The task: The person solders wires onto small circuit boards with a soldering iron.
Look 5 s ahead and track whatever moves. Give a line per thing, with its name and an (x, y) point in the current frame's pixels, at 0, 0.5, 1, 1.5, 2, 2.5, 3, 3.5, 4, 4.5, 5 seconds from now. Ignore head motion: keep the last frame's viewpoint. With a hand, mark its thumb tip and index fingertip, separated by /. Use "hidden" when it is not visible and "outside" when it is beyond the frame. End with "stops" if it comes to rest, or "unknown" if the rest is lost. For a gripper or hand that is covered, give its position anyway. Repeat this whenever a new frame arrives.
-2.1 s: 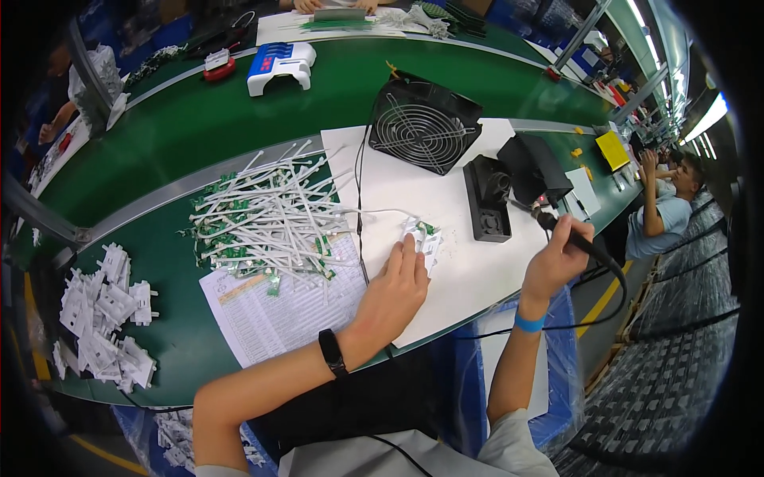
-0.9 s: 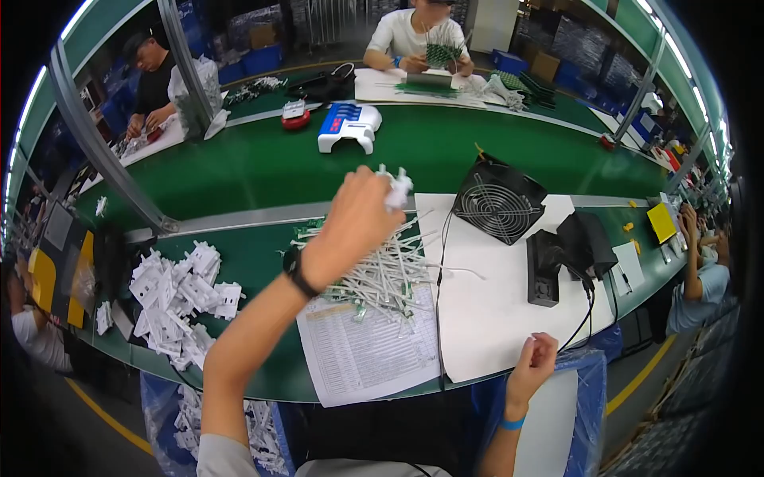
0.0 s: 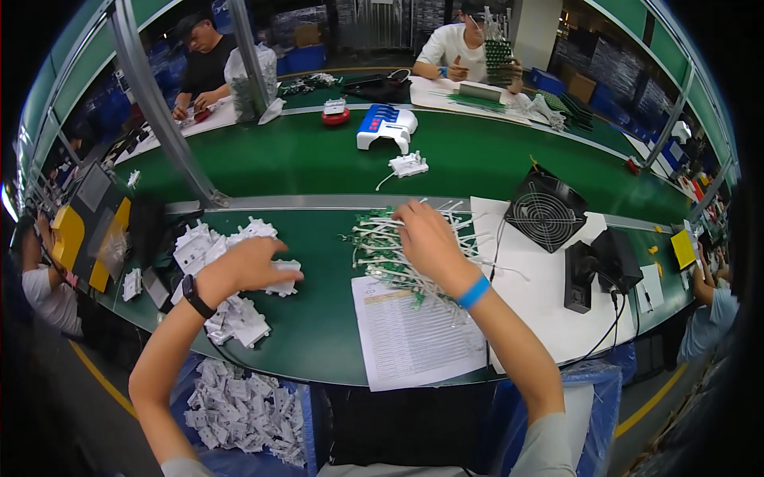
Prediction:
white plastic housing: (283, 278) (295, 265) (313, 242) (336, 244) (365, 259) (368, 300) (407, 288) (455, 237) (525, 271) (531, 304) (537, 310)
small green circuit board with white wire: hidden hidden hidden (390, 169) (394, 224) (399, 270) (424, 272) (467, 234) (530, 261) (534, 302) (541, 306)
left hand: (297, 280)/(281, 248) (294, 289)/(287, 252) (312, 238)/(323, 233) (312, 214)/(360, 233) (338, 222)/(385, 242) (365, 255)/(396, 278) (424, 285)/(419, 281) (466, 238)/(452, 239) (534, 268)/(525, 264) (534, 308)/(529, 290) (535, 320)/(539, 300)
right hand: (402, 233)/(402, 219) (366, 226)/(367, 219) (358, 219)/(361, 215) (386, 175)/(390, 168) (378, 234)/(379, 217) (403, 278)/(397, 268) (428, 279)/(428, 275) (493, 269)/(490, 263) (541, 292)/(550, 292) (595, 270)/(597, 263) (594, 265)/(597, 269)

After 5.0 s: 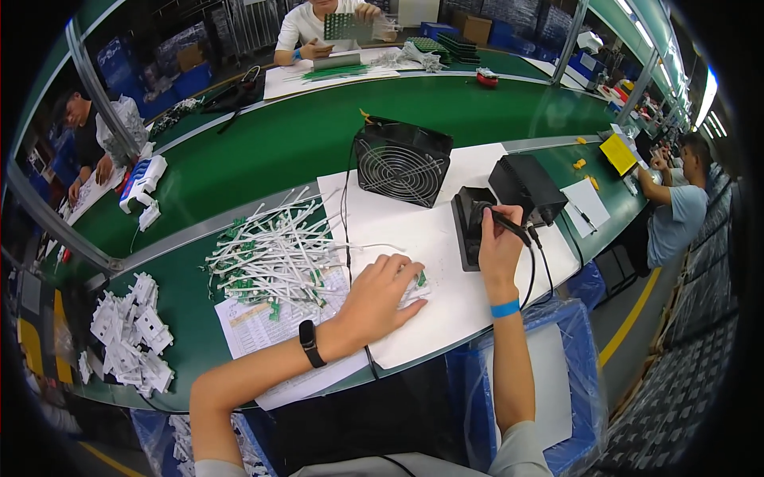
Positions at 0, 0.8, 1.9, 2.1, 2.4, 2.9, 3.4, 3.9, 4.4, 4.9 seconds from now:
black soldering iron: (503, 221) (476, 264) (467, 263) (468, 264) (469, 262) (482, 264) (477, 287) (472, 285) (475, 283) (495, 271)
white plastic housing: (413, 286) (398, 282) (398, 282) (398, 282) (398, 281) (395, 280) (391, 278) (390, 279) (391, 280) (406, 267)
small green circuit board with white wire: (420, 279) (407, 277) (406, 277) (406, 277) (407, 277) (404, 275) (401, 276) (401, 277) (401, 278) (411, 261)
left hand: (417, 297)/(416, 272) (389, 303)/(404, 285) (388, 303)/(403, 285) (388, 303)/(403, 286) (389, 303)/(403, 286) (384, 300)/(400, 283) (379, 296)/(388, 285) (378, 297)/(387, 286) (379, 297)/(387, 286) (403, 294)/(407, 270)
right hand: (486, 209)/(493, 211) (473, 251)/(477, 257) (462, 254)/(469, 259) (462, 254)/(470, 260) (464, 252)/(471, 258) (479, 252)/(485, 260) (469, 278)/(477, 281) (461, 276)/(469, 280) (467, 272)/(472, 277) (480, 264)/(489, 260)

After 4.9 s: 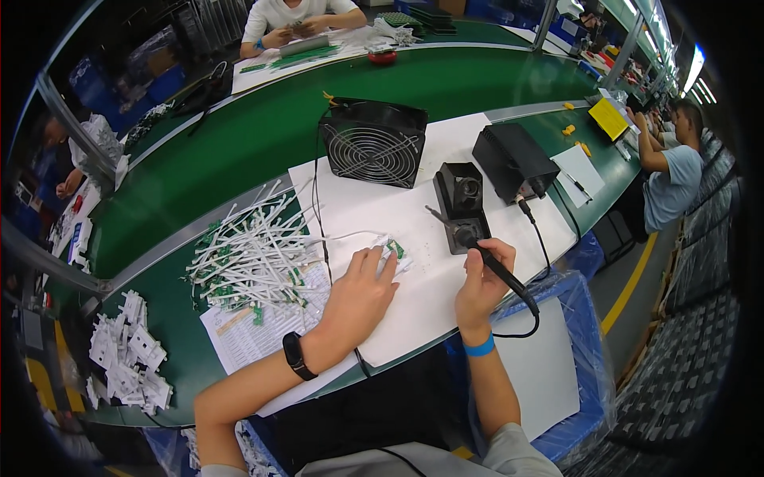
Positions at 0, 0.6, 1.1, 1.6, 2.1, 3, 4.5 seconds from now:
black soldering iron: (487, 256) (484, 253) (471, 265) (458, 264) (456, 268) (484, 272) (494, 275)
white plastic housing: (392, 255) (381, 274) (377, 272) (374, 271) (369, 271) (376, 269) (375, 269)
small green circuit board with white wire: (396, 248) (381, 261) (382, 258) (381, 256) (378, 254) (384, 254) (385, 254)
left hand: (392, 285)/(393, 259) (382, 279)/(389, 267) (397, 295)/(394, 270) (400, 295)/(395, 272) (404, 294)/(396, 271) (394, 299)/(397, 270) (405, 298)/(394, 273)
right hand: (471, 247)/(481, 241) (469, 242)/(478, 238) (469, 252)/(476, 256) (451, 252)/(460, 258) (448, 255)/(457, 262) (486, 254)/(486, 266) (501, 254)/(499, 268)

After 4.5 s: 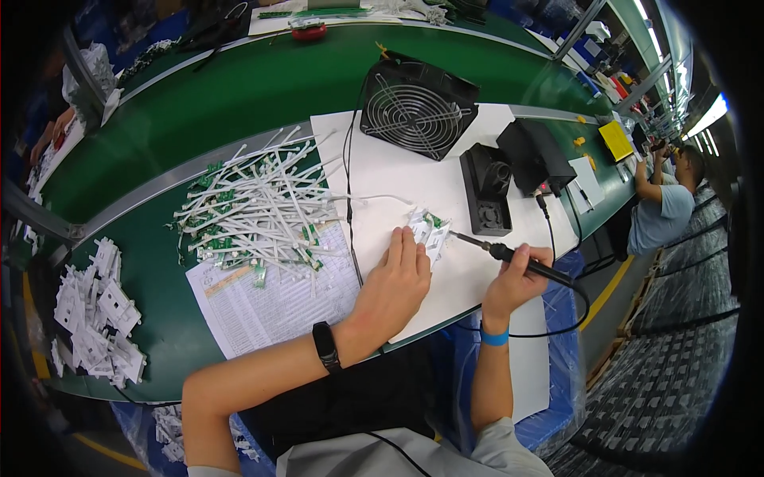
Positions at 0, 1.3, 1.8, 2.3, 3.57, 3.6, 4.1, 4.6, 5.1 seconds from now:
black soldering iron: (519, 260) (523, 181) stops
white plastic housing: (427, 235) (212, 130) (47, 199) stops
small green circuit board with white wire: (434, 221) hidden (62, 179) stops
white plastic housing: hidden (88, 259) (78, 270) (70, 281) (147, 343) (147, 343) (165, 349) (158, 270) (341, 248)
small green circuit board with white wire: hidden hidden hidden hidden (186, 270) (188, 271) (210, 267) (200, 225) (354, 219)
left hand: (421, 273)/(415, 244) (280, 169)/(256, 154) (133, 177)/(109, 167) (115, 281)/(94, 266) (166, 280)/(172, 233) (168, 279)/(176, 235) (200, 290)/(210, 248) (204, 238)/(203, 203) (346, 229)/(349, 193)
right hand: (527, 242)/(522, 255) (483, 260)/(489, 266) (227, 235)/(234, 224) (206, 171)/(213, 165) (197, 271)/(197, 259) (200, 275)/(202, 265) (211, 285)/(217, 252) (235, 283)/(238, 260) (420, 242)/(426, 256)

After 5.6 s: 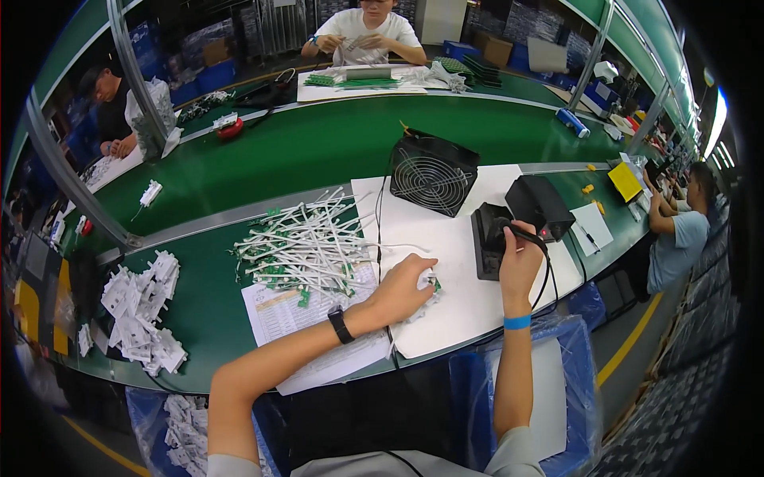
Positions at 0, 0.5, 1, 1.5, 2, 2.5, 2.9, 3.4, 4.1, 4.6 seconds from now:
black soldering iron: (521, 233) (534, 238) (536, 243) (532, 236) (529, 234) (529, 236) (525, 234) (559, 256) (523, 276) (512, 287)
white plastic housing: (425, 290) (434, 286) (433, 289) (432, 288) (434, 286) (455, 296) (476, 299) (467, 299) (439, 295) (432, 293)
small green circuit board with white wire: (434, 284) (439, 276) (439, 277) (438, 276) (438, 276) (462, 289) (483, 290) (474, 289) (448, 288) (442, 289)
left hand: (433, 289)/(435, 265) (434, 278)/(434, 256) (433, 282)/(434, 261) (433, 282)/(432, 259) (432, 281)/(431, 259) (456, 290)/(461, 268) (478, 292)/(492, 264) (468, 291)/(481, 262) (434, 313)/(449, 293) (420, 314)/(441, 294)
right hand: (508, 229)/(512, 225) (517, 225)/(518, 225) (523, 229)/(523, 229) (523, 225)/(521, 224) (511, 223)/(519, 227) (516, 221)/(519, 225) (514, 218)/(516, 228) (548, 236)/(551, 244) (524, 264)/(523, 269) (515, 270)/(513, 281)

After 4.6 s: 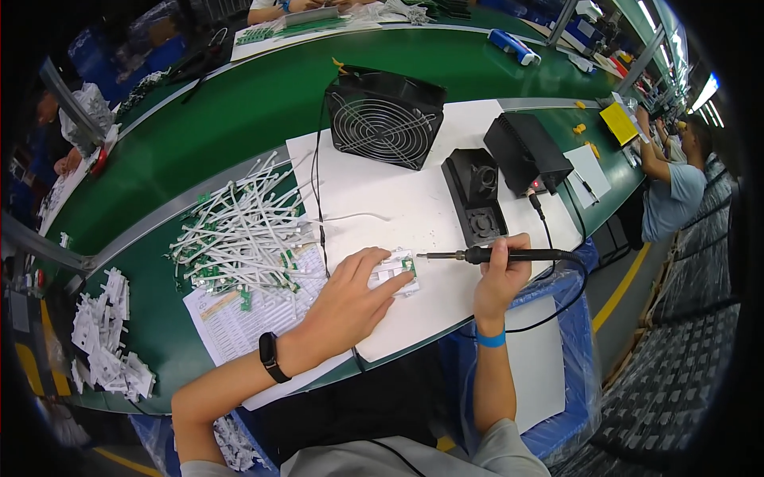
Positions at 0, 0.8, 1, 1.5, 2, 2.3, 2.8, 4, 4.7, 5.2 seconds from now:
black soldering iron: (498, 255) (489, 261) (488, 260) (490, 261) (491, 262) (490, 262) (501, 262) (480, 266) (498, 260) (506, 245)
white plastic housing: (396, 273) (396, 274) (395, 273) (395, 274) (396, 274) (396, 274) (389, 268) (380, 264) (383, 257) (402, 253)
small green circuit board with white wire: (408, 267) (407, 268) (407, 267) (406, 268) (407, 268) (407, 268) (400, 261) (394, 261) (396, 250) (408, 236)
left hand: (385, 300)/(407, 275) (382, 302)/(405, 276) (381, 301)/(403, 274) (382, 302)/(403, 275) (383, 302)/(404, 276) (382, 302)/(404, 276) (377, 296)/(400, 269) (365, 287)/(387, 263) (378, 289)/(384, 258) (403, 292)/(403, 253)
right hand: (501, 237)/(499, 249) (490, 243)/(493, 253) (486, 244)/(488, 251) (487, 246)/(490, 252) (489, 246)/(494, 254) (489, 247)/(493, 255) (509, 246)/(508, 256) (472, 252)/(481, 258) (496, 246)/(500, 251) (492, 241)/(509, 238)

